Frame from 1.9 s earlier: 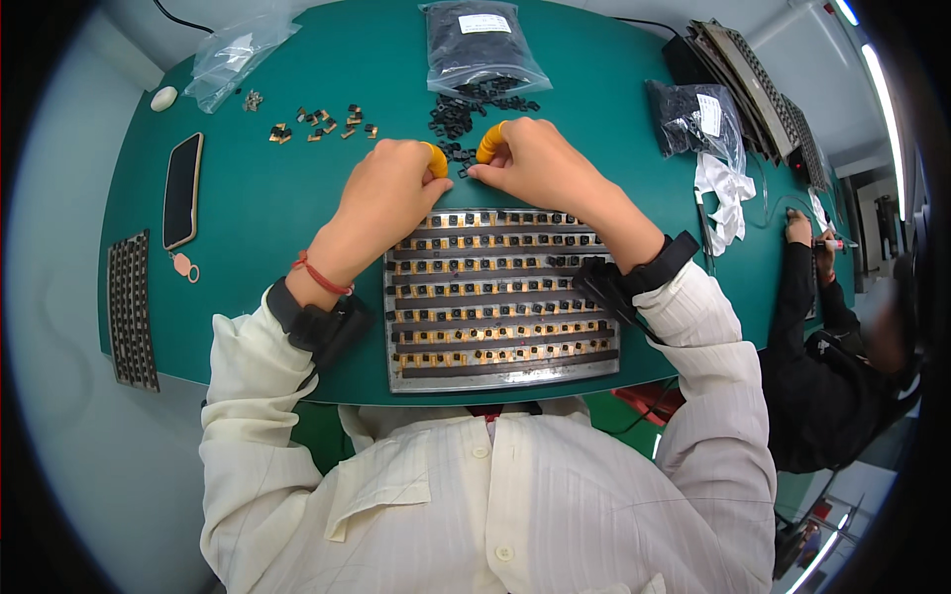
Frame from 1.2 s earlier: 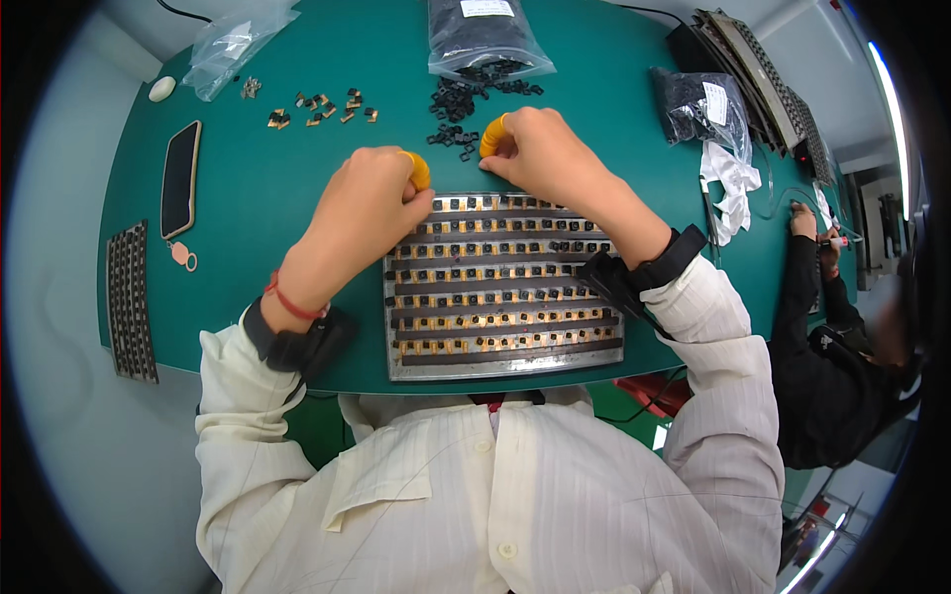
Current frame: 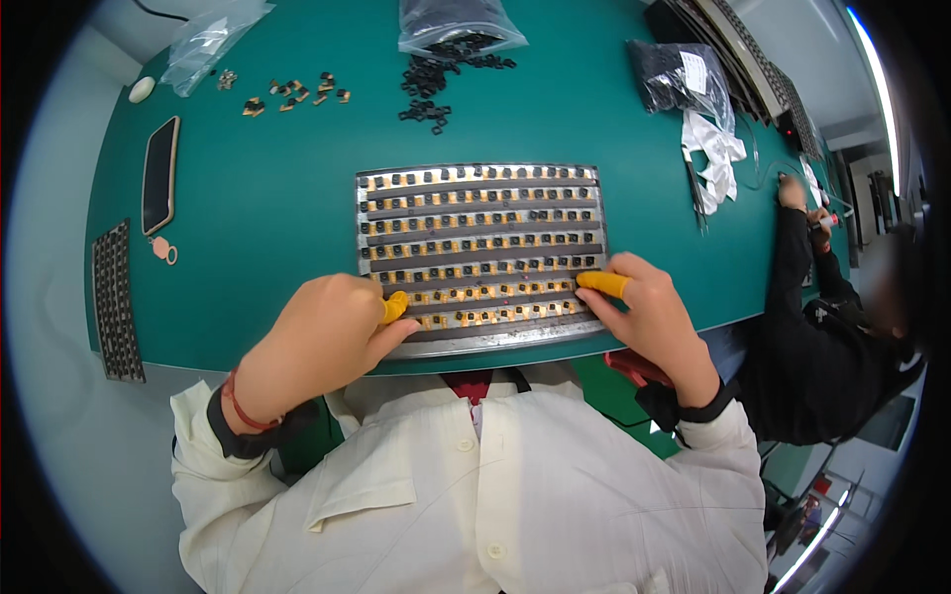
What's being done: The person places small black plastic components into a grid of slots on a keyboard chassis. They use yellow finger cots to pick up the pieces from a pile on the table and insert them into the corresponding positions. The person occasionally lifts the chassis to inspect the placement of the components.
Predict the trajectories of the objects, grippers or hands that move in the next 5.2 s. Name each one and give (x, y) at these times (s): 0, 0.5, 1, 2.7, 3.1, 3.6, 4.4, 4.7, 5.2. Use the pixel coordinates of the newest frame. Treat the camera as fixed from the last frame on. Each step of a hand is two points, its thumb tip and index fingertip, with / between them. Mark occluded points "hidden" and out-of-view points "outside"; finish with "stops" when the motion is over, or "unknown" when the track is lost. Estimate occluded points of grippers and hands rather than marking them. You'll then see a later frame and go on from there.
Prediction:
small black plastic component: hidden hidden (409, 143) (421, 296) hidden hidden hidden hidden hidden
left hand: (403, 326)/(366, 323) (437, 135)/(424, 121) (386, 135)/(381, 127) (430, 339)/(391, 342) (420, 296)/(401, 283) (408, 134)/(395, 123) (376, 135)/(366, 127) (388, 140)/(378, 129) (385, 140)/(375, 135)
right hand: (586, 294)/(597, 287) (578, 271)/(590, 259) (439, 132)/(458, 117) (578, 298)/(587, 285) (567, 312)/(588, 313) (582, 268)/(598, 267) (446, 136)/(449, 126) (465, 126)/(462, 119) (443, 142)/(456, 132)

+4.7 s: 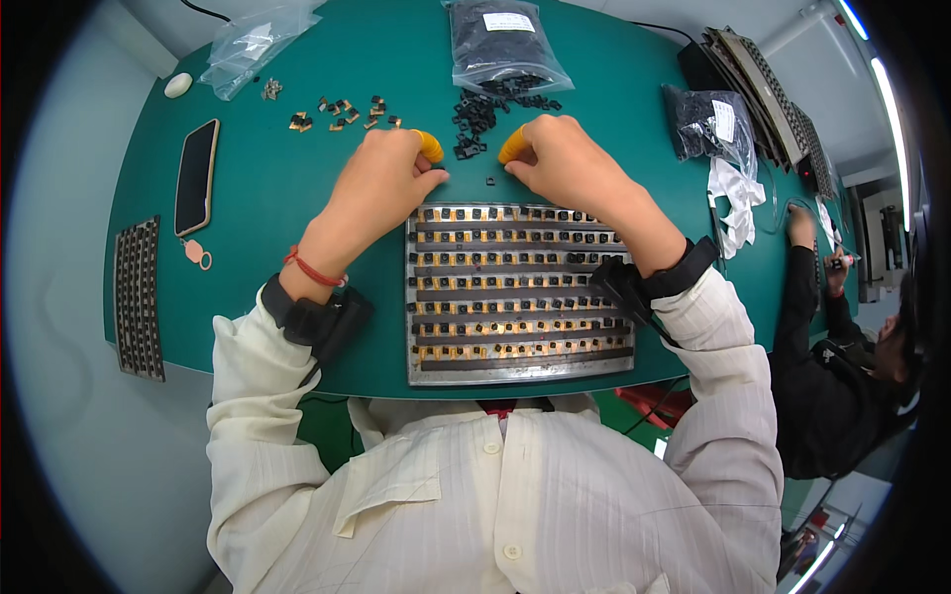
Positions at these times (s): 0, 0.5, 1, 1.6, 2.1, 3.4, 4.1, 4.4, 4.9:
small black plastic component: (438, 166) (438, 167) (479, 324) (477, 323) hidden hidden hidden hidden hidden
small black plastic component: (490, 181) (482, 173) (492, 180) (587, 325) (581, 324) hidden hidden hidden hidden
small black plastic component: hidden hidden hidden hidden hidden hidden (446, 178) (500, 316) (495, 325)
small black plastic component: hidden hidden hidden hidden hidden hidden (499, 169) (518, 196) (574, 332)
left hand: (437, 171)/(427, 158) (433, 171)/(424, 165) (471, 331)/(469, 318) (481, 369)/(451, 363) (479, 320)/(455, 301) (450, 177)/(442, 162) (447, 183)/(436, 177) (493, 320)/(487, 310) (498, 363)/(473, 356)
right hand: (511, 165)/(508, 157) (489, 178)/(501, 169) (502, 184)/(504, 173) (597, 334)/(602, 322) (572, 348)/(607, 362) (511, 169)/(507, 157) (505, 173)/(508, 160) (531, 200)/(534, 189) (583, 341)/(590, 329)

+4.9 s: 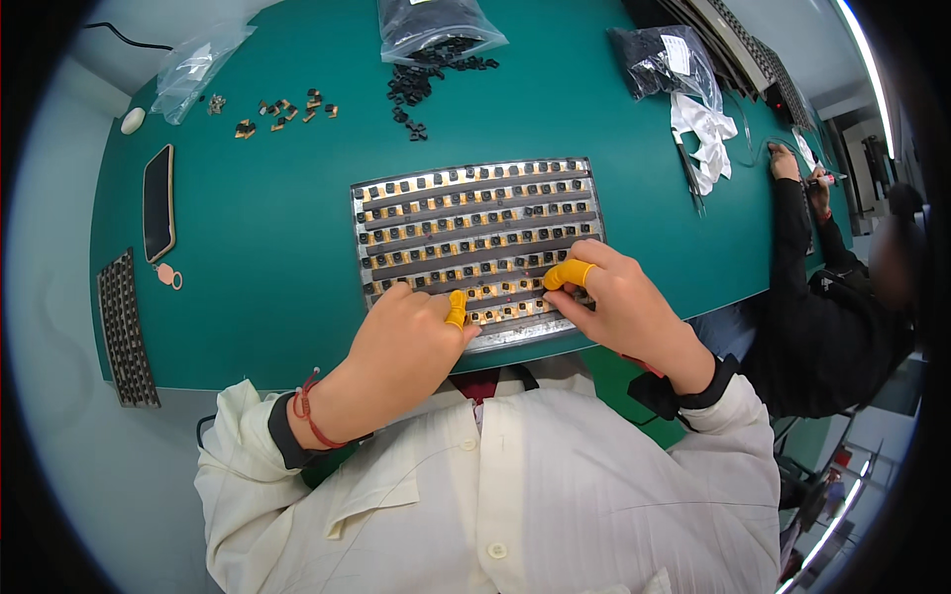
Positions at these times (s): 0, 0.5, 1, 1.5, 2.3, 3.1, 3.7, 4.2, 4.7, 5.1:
small black plastic component: hidden hidden (417, 135) (382, 160) (434, 246) (473, 292) hidden hidden hidden hidden
small black plastic component: hidden hidden hidden (427, 142) (432, 136) (518, 285) (524, 286) hidden hidden hidden
small black plastic component: hidden hidden hidden hidden hidden hidden hidden hidden (430, 141) (511, 274)
left hand: (469, 335)/(443, 331) (420, 220)/(404, 202) (414, 140)/(404, 129) (373, 162)/(368, 151) (428, 252)/(419, 239) (483, 335)/(448, 336) (414, 143)/(397, 132) (383, 144)/(376, 138) (383, 146)/(374, 136) (384, 149)/(375, 143)
right hand: (556, 299)/(562, 286) (529, 318)/(561, 318) (493, 206)/(519, 191) (432, 142)/(439, 129) (436, 139)/(444, 130) (527, 293)/(543, 285) (519, 319)/(554, 320) (455, 138)/(458, 126) (438, 140)/(438, 129) (521, 276)/(524, 265)

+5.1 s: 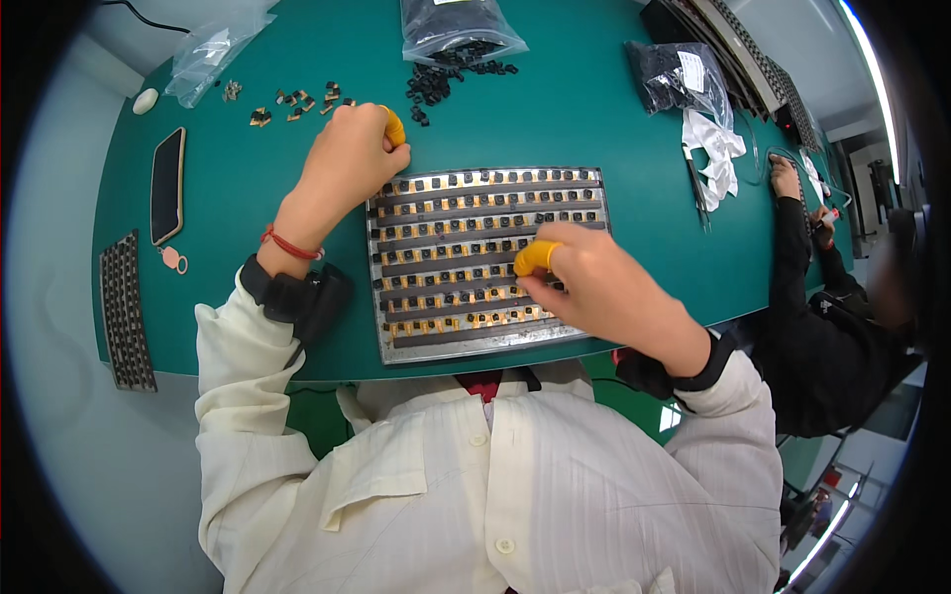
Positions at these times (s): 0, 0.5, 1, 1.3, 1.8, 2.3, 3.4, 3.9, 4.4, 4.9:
small black plastic component: (403, 144) (508, 282) (492, 291) hidden hidden hidden hidden hidden hidden hidden
small black plastic component: (519, 278) (509, 303) (507, 289) hidden hidden hidden hidden hidden hidden hidden
small black plastic component: hidden hidden hidden hidden hidden hidden (429, 144) (405, 148) (381, 307) (392, 325)
small black plastic component: hidden hidden hidden hidden hidden (470, 168) (471, 153) (470, 159) (477, 157) (617, 287)
left hand: (399, 148)/(390, 141) (494, 295)/(485, 282) (471, 334)/(466, 335) (486, 315)/(460, 307) (415, 122)/(415, 123) (440, 147)/(435, 128) (423, 145)/(411, 138) (401, 155)/(389, 149) (374, 315)/(367, 301) (390, 347)/(368, 340)
right hand: (529, 280)/(532, 270) (519, 317)/(532, 316) (527, 334)/(530, 329) (527, 320)/(544, 316) (546, 212)/(550, 201) (534, 164)/(531, 154) (477, 156)/(482, 145) (477, 160)/(479, 147) (490, 158)/(490, 146) (626, 295)/(628, 278)

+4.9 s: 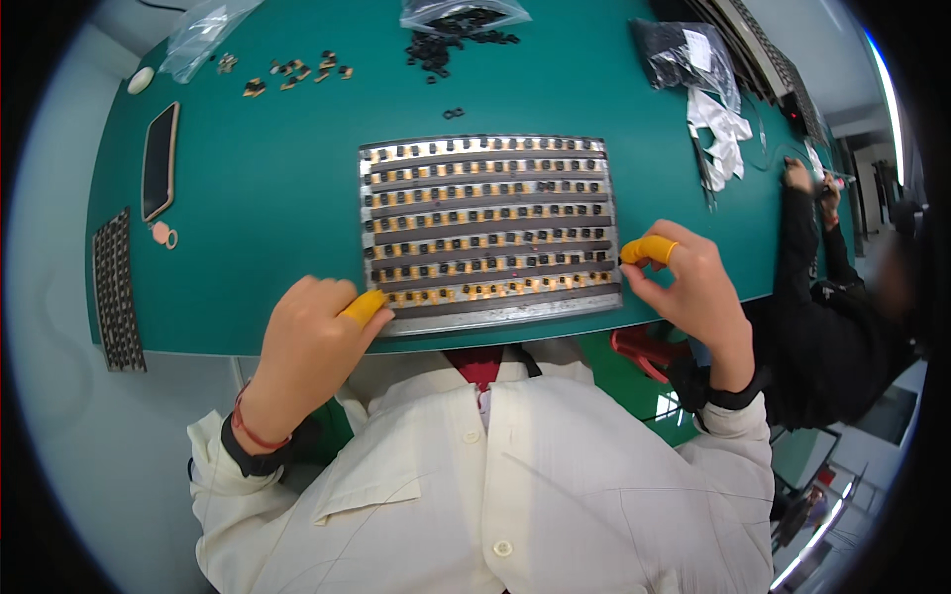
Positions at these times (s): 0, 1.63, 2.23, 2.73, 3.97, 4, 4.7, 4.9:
small black plastic component: (447, 114) (447, 114) (420, 110) (404, 155) hidden hidden hidden hidden
small black plastic component: (458, 111) (454, 113) (584, 215) (589, 280) hidden hidden hidden hidden
pile of black plastic components: (431, 52) (431, 52) (431, 52) (431, 52) (438, 58) (436, 62) (463, 83) (463, 83)
left hand: (382, 322)/(359, 315) (407, 112)/(401, 102) (405, 122)/(402, 112) (388, 168)/(382, 156) (396, 274)/(371, 256) (386, 257)/(364, 239) (443, 116)/(428, 102) (431, 115)/(420, 106)
right hand: (630, 272)/(633, 254) (462, 117)/(459, 101) (593, 227)/(597, 212) (594, 293)/(608, 285) (445, 70)/(411, 51) (448, 73)/(413, 57) (528, 114)/(524, 105) (505, 124)/(509, 114)

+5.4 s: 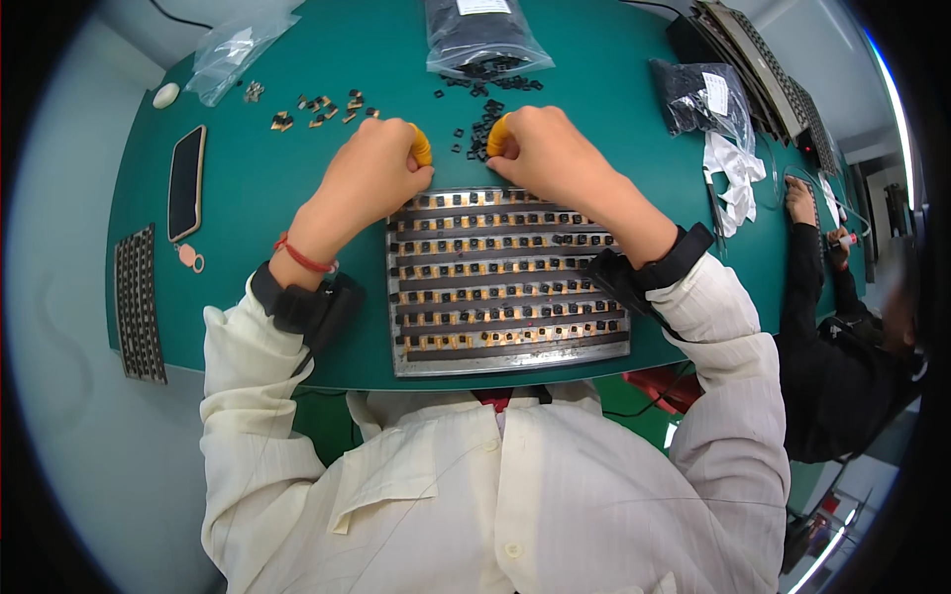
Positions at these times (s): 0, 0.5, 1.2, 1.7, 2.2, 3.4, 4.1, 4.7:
small black plastic component: (429, 166) (439, 338) (432, 336) hidden hidden hidden hidden hidden
small black plastic component: (489, 157) (512, 182) (586, 327) (588, 326) hidden hidden hidden hidden
small black plastic component: (456, 147) (456, 147) (456, 147) (456, 147) (436, 166) (448, 336) hidden hidden
left hand: (423, 170)/(415, 160) (431, 347)/(426, 336) (448, 377)/(404, 375) (432, 159)/(429, 134) (431, 167)/(424, 155) (459, 370)/(427, 371) (460, 163)/(448, 141) (438, 157)/(429, 147)
right hand: (496, 161)/(503, 152) (525, 185)/(528, 171) (594, 336)/(603, 325) (580, 350)/(615, 362) (527, 148)/(533, 133) (584, 337)/(591, 324) (571, 351)/(609, 350) (482, 159)/(497, 153)

